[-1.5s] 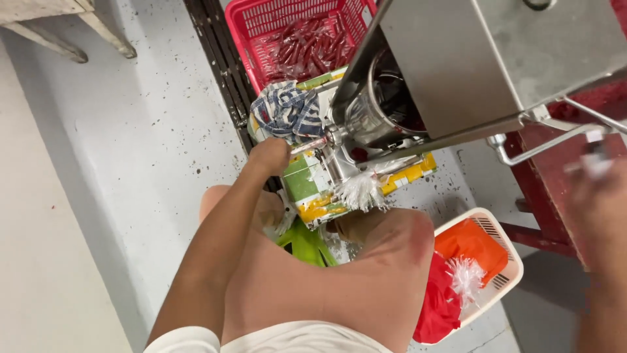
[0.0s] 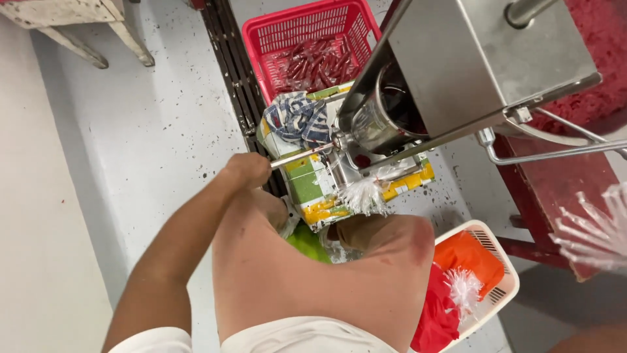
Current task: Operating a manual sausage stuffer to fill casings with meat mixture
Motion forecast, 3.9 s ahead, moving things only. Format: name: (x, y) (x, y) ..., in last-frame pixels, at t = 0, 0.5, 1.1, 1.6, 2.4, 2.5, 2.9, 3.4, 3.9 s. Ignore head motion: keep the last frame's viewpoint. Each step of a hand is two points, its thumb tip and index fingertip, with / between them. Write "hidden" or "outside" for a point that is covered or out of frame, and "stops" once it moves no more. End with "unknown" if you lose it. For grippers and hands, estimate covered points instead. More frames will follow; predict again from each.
metal crank handle with black grip: (598, 148) (461, 228) (461, 228) (461, 228) (461, 228) (461, 228) (461, 228) (443, 238) (431, 235)
bundle of clear plastic casings: (598, 230) (323, 281) (317, 274) (315, 265) (320, 267) (330, 266) (403, 264) (450, 306) (460, 312)
single clear plastic casing: hidden hidden hidden hidden (298, 232) (297, 235) (257, 185) (259, 173) (259, 169)
left hand: (265, 169)/(258, 182) (320, 140)/(314, 131) (308, 223)/(305, 231) (305, 231)/(305, 225) (292, 215)/(298, 210) (287, 203)/(285, 198) (263, 179)/(259, 176) (264, 171)/(258, 168) (265, 171)/(257, 168)
right hand: (532, 250)/(535, 216) (334, 258)/(329, 244) (316, 245)/(308, 245) (314, 239)/(312, 234) (313, 243)/(317, 243) (330, 231)/(329, 233) (421, 225)/(405, 238) (492, 288)/(431, 260) (496, 309)/(429, 266)

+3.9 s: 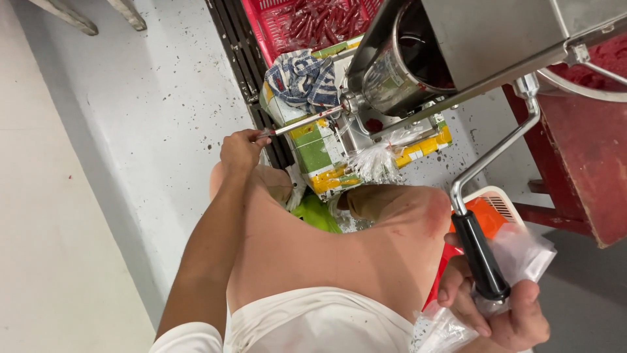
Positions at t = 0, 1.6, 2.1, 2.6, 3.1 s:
metal crank handle with black grip: (459, 208) hidden (404, 188) (415, 170) (464, 142)
bundle of clear plastic casings: (485, 289) hidden (410, 267) (411, 235) hidden
single clear plastic casing: (264, 136) (314, 116) (317, 115) (286, 131) (298, 23)
left hand: (269, 139)/(261, 135) (301, 134)/(298, 137) (309, 126)/(295, 129) (283, 138)/(282, 144) (316, 95)/(300, 58)

